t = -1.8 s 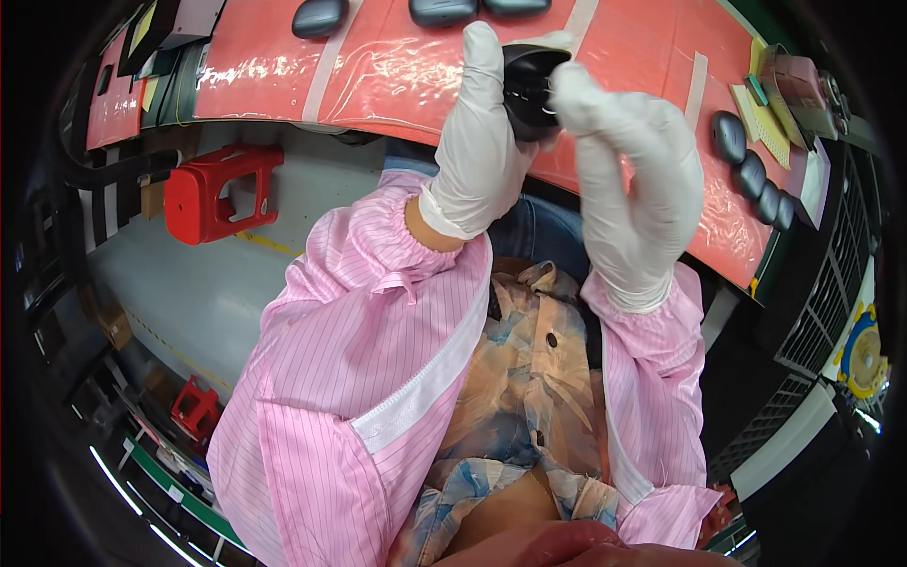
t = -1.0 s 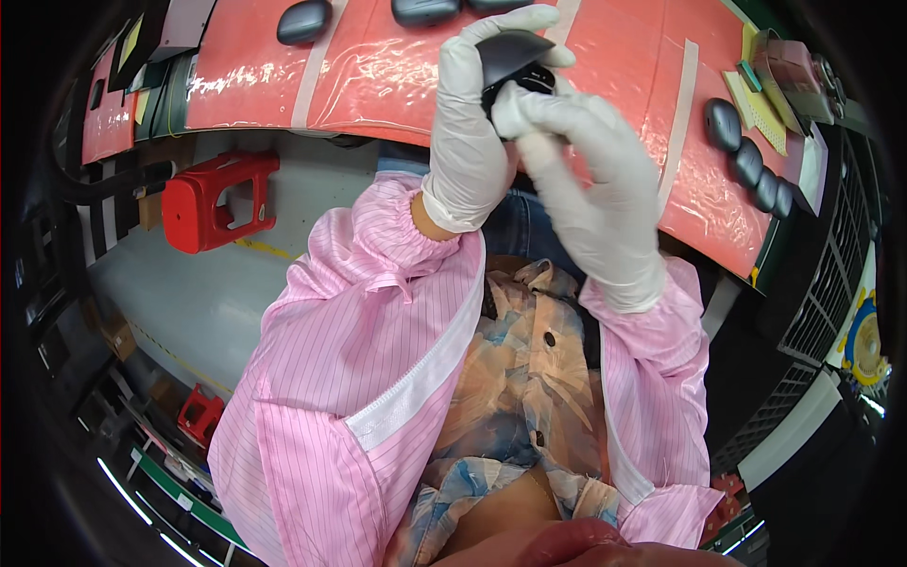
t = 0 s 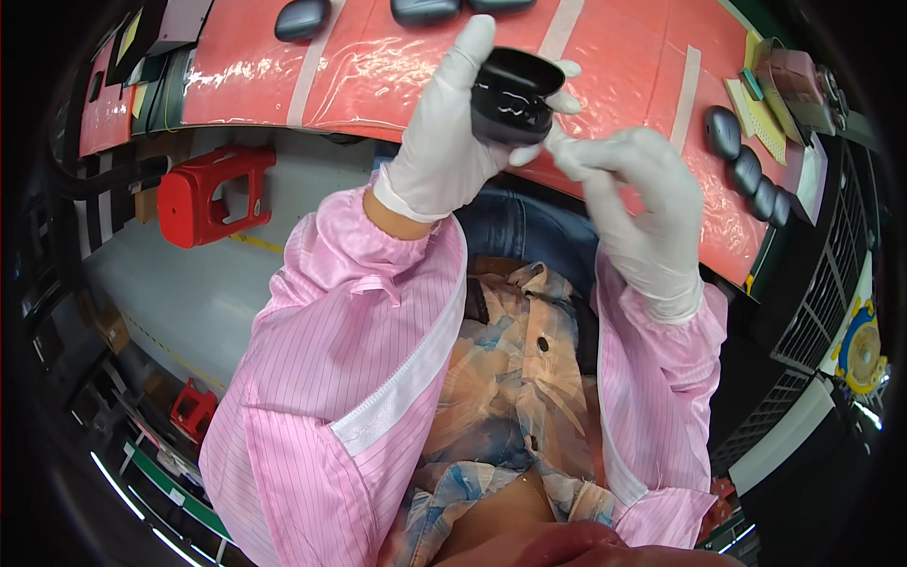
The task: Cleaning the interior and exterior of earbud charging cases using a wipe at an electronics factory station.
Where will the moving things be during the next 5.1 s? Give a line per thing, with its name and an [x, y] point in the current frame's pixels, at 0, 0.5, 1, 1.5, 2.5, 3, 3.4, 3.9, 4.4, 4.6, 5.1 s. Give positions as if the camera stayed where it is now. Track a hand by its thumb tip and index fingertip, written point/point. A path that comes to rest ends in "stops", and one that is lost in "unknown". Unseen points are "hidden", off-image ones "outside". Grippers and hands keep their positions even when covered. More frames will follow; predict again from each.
dark gray earbud charging case: [513, 96] [532, 119] [491, 100] [488, 118] [499, 118] [474, 122] [471, 132] [527, 126] [528, 109] [525, 107] [531, 114]
white cleaning wipe: [564, 150] [634, 115] [594, 182] [608, 121] [491, 128] [594, 145] [600, 143] [639, 115] [618, 109] [613, 109] [557, 122]
left hand: [470, 25]/[568, 69] [479, 40]/[587, 97] [426, 21]/[555, 68] [412, 21]/[569, 81] [463, 37]/[573, 94] [345, 53]/[554, 72] [338, 62]/[571, 95] [480, 45]/[575, 93] [478, 47]/[562, 97] [474, 50]/[568, 93] [495, 36]/[580, 80]
right hand: [599, 164]/[583, 141] [627, 143]/[622, 119] [619, 198]/[601, 187] [616, 139]/[610, 121] [524, 154]/[496, 132] [607, 161]/[597, 129] [620, 159]/[617, 139] [633, 134]/[632, 111] [631, 127]/[623, 107] [618, 128]/[626, 103] [583, 149]/[579, 122]

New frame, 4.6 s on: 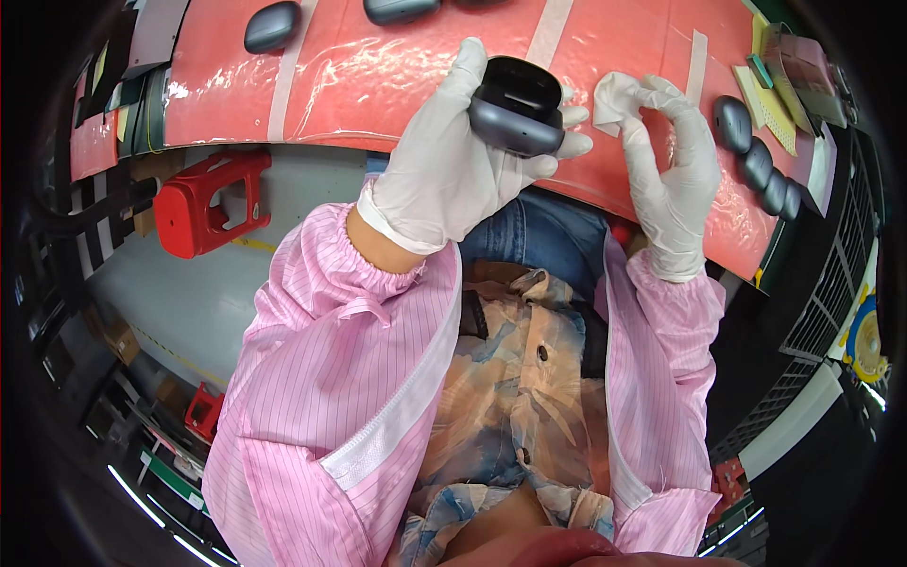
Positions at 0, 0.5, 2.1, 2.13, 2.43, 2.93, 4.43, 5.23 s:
dark gray earbud charging case: [517, 106] [523, 118] [508, 137] [503, 139] [482, 148] [527, 120] [741, 220] [774, 241]
white cleaning wipe: [614, 102] [552, 126] [608, 113] [609, 122] [618, 141] [593, 100] [643, 57] [643, 57]
left hand: [457, 47]/[563, 88] [475, 34]/[576, 75] [407, 83]/[589, 81] [389, 74]/[592, 85] [389, 60]/[596, 83] [494, 64]/[566, 68] [602, 188]/[631, 86] outside
right hand: [620, 123]/[627, 96] [582, 154]/[577, 127] [625, 125]/[618, 107] [625, 124]/[619, 106] [632, 128]/[627, 107] [596, 131]/[571, 100] [732, 231]/[758, 217] [758, 182]/[787, 158]

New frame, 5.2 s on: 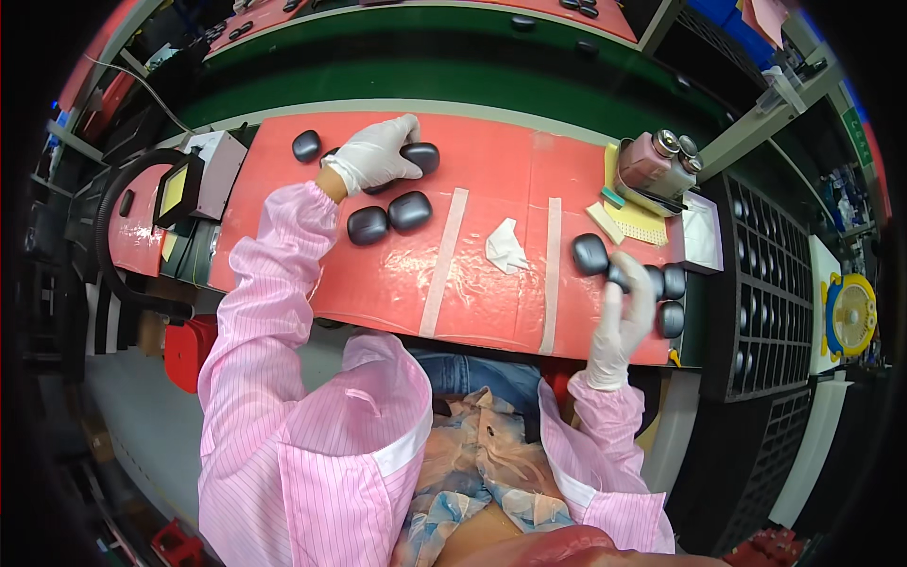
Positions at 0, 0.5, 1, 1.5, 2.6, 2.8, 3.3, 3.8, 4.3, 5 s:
dark gray earbud charging case: [418, 159] [461, 279] [444, 294] [409, 342] [259, 316] [318, 303] [356, 304] [370, 299] [403, 288] [406, 300]
white cleaning wipe: [506, 247] [506, 247] [506, 247] [506, 247] [405, 279] [333, 312] [396, 298] [591, 191] [620, 149] [430, 313]
left hand: [415, 174]/[413, 146] [464, 311]/[457, 259] [467, 320]/[460, 287] [420, 323]/[453, 297] [227, 299]/[278, 282] [284, 264]/[345, 264] [332, 264]/[396, 267] [339, 254]/[411, 271] [382, 246]/[443, 262] [393, 262]/[434, 275]
right hand: [612, 284]/[628, 253] [489, 256]/[479, 247] [470, 304]/[471, 266] [467, 293]/[464, 279] [412, 293]/[403, 283] [364, 315]/[331, 306] [409, 316]/[388, 308] [590, 205]/[590, 194] [616, 170]/[609, 153] [450, 312]/[435, 308]

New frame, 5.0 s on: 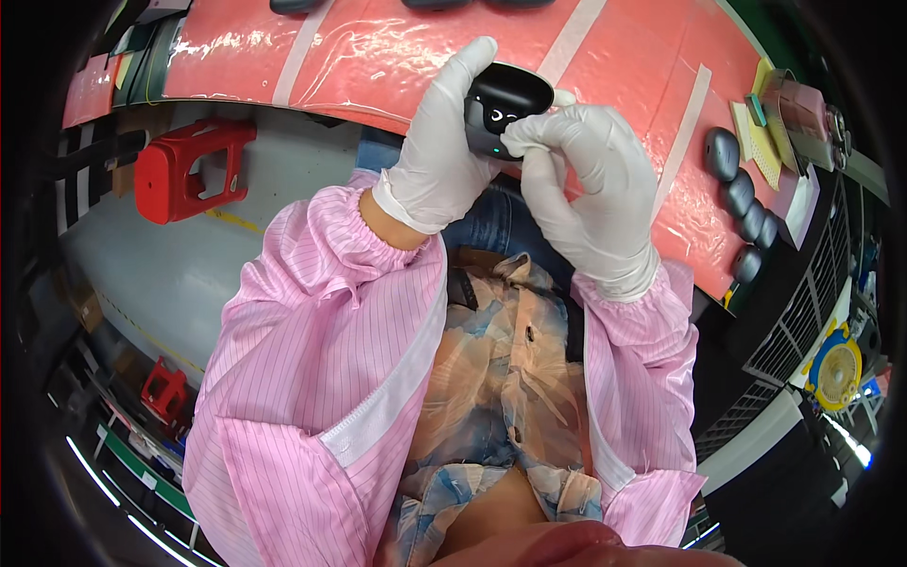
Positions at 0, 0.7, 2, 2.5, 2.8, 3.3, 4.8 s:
dark gray earbud charging case: [505, 111] [510, 119] [498, 134] [506, 132] [506, 153] [492, 135] [476, 91]
white cleaning wipe: [520, 137] [553, 149] [640, 145] [629, 147] [591, 160] [619, 147] [571, 102]
left hand: [474, 43]/[536, 82] [482, 49]/[551, 98] [454, 38]/[567, 112] [461, 31]/[576, 114] [457, 48]/[567, 109] [476, 143]/[526, 63] [370, 22]/[501, 19]
right hand: [554, 146]/[537, 134] [568, 162]/[552, 152] [624, 158]/[621, 139] [607, 155]/[613, 136] [589, 170]/[584, 154] [595, 152]/[598, 129] [535, 137]/[540, 105]

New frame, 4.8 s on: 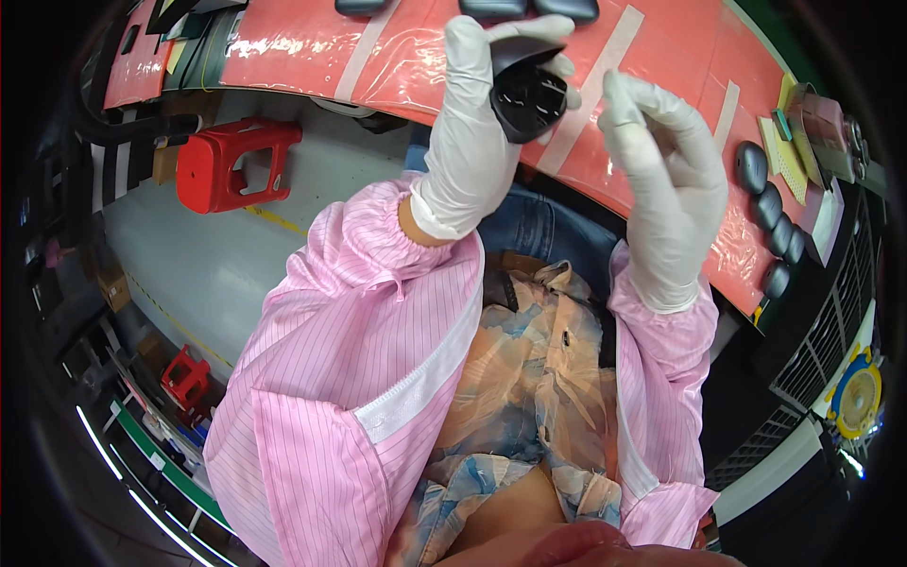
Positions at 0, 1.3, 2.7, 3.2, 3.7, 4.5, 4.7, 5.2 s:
dark gray earbud charging case: [527, 95] [549, 127] [577, 121] [566, 113] [571, 120] [637, 153] [633, 163] [629, 155]
white cleaning wipe: [614, 96] [643, 131] [619, 130] [636, 125] [621, 126] [679, 111] [680, 115] [672, 111]
left hand: [436, 26]/[547, 32] [506, 44]/[598, 106] [538, 46]/[601, 111] [532, 52]/[611, 105] [562, 74]/[606, 88] [616, 217]/[622, 146] [603, 233]/[620, 149] [610, 215]/[622, 157]
right hand: [581, 136]/[585, 107] [628, 159]/[619, 132] [644, 141]/[634, 127] [643, 146]/[645, 122] [616, 141]/[615, 114] [716, 131]/[668, 121] [706, 143]/[666, 147] [664, 158]/[669, 133]

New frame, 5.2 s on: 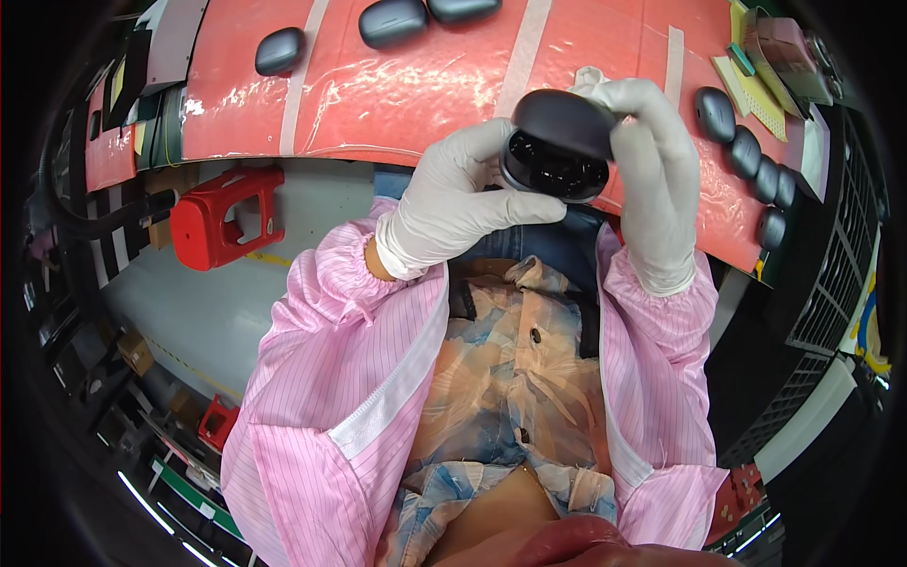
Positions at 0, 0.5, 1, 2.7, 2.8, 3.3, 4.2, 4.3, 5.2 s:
dark gray earbud charging case: [558, 145] [553, 138] [532, 123] [504, 127] [517, 141] [632, 162] [747, 234] stops
white cleaning wipe: [591, 85] [604, 90] [596, 91] [555, 118] [552, 93] [625, 87] [587, 82] [581, 70] [581, 70]
left hand: [556, 211]/[562, 145] [503, 104]/[566, 139] [536, 144]/[553, 127] [521, 171]/[500, 44] [512, 188]/[529, 54] [591, 198]/[587, 91] [478, 22]/outside outside unknown
right hand: [587, 142]/[593, 111] [544, 194]/[559, 84] [606, 110]/[613, 74] [592, 109]/[592, 72] [571, 128]/[551, 93] [613, 182]/[646, 133] [581, 132]/[576, 79] [565, 137]/[545, 83] [610, 186]/[614, 183]

